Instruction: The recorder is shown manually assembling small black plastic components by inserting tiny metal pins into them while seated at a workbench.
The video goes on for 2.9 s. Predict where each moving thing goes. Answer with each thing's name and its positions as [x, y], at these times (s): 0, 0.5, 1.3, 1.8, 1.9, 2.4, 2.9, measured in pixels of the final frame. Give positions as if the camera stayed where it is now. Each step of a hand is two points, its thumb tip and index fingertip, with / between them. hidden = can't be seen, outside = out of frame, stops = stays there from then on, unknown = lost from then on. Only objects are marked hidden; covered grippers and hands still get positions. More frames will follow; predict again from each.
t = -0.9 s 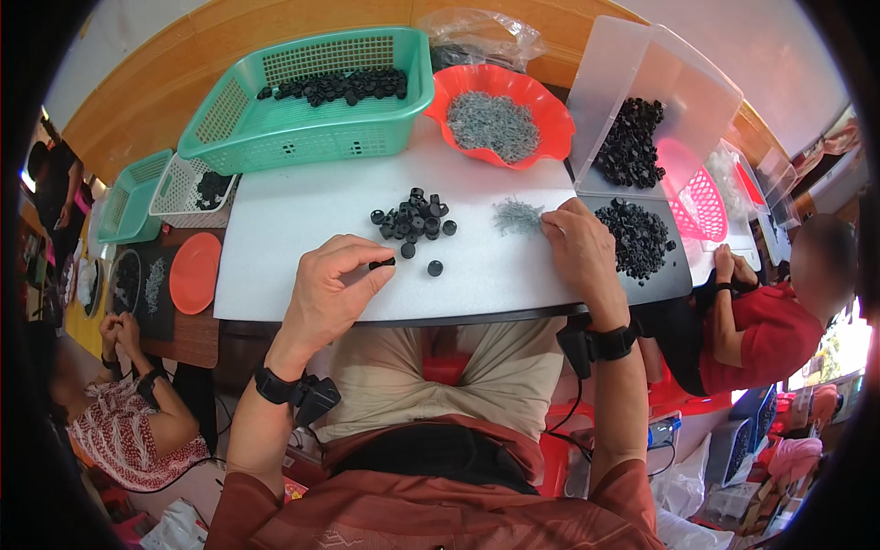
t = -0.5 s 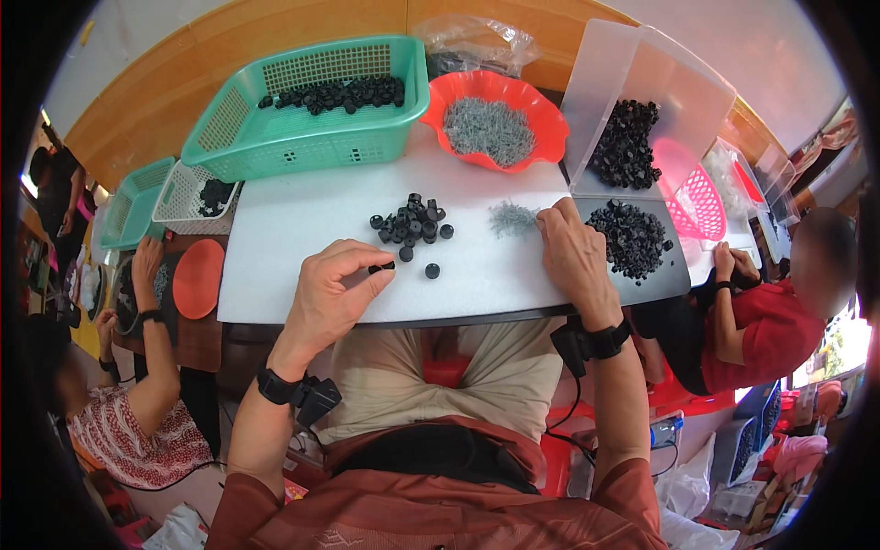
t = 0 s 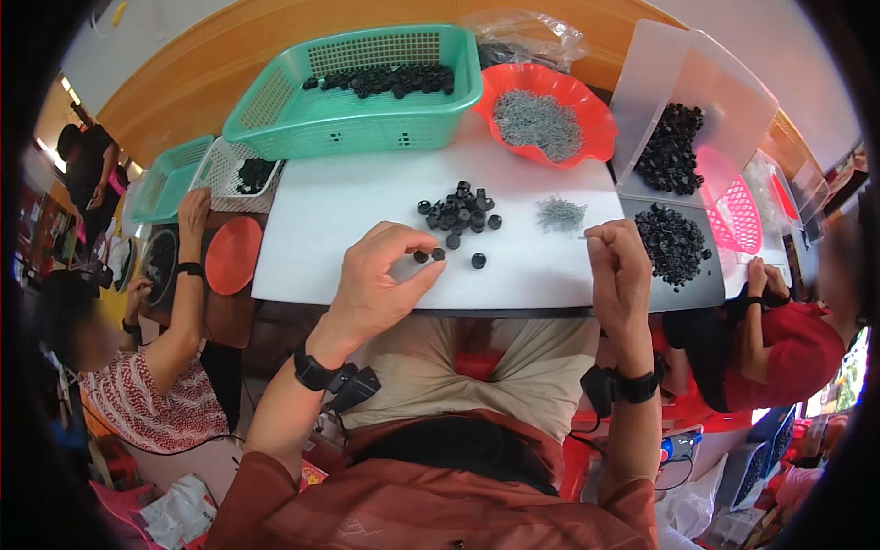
small black plastic component: [437, 254] [463, 282] [474, 294] [481, 302] [482, 304] [487, 313] [504, 316]
tiny metal pin: [582, 238] [477, 283] [486, 298] [491, 307] [492, 307] hidden hidden
left hand: [434, 267]/[431, 249] [456, 291]/[450, 262] [464, 303]/[469, 273] [471, 310]/[478, 276] [473, 312]/[481, 279] [486, 326]/[488, 301] [493, 325]/[492, 309]
right hand: [588, 242]/[587, 238] [486, 287]/[486, 276] [487, 306]/[488, 294] [495, 311]/[497, 299] [497, 312]/[498, 300] [501, 316]/[498, 304] [503, 327]/[500, 299]

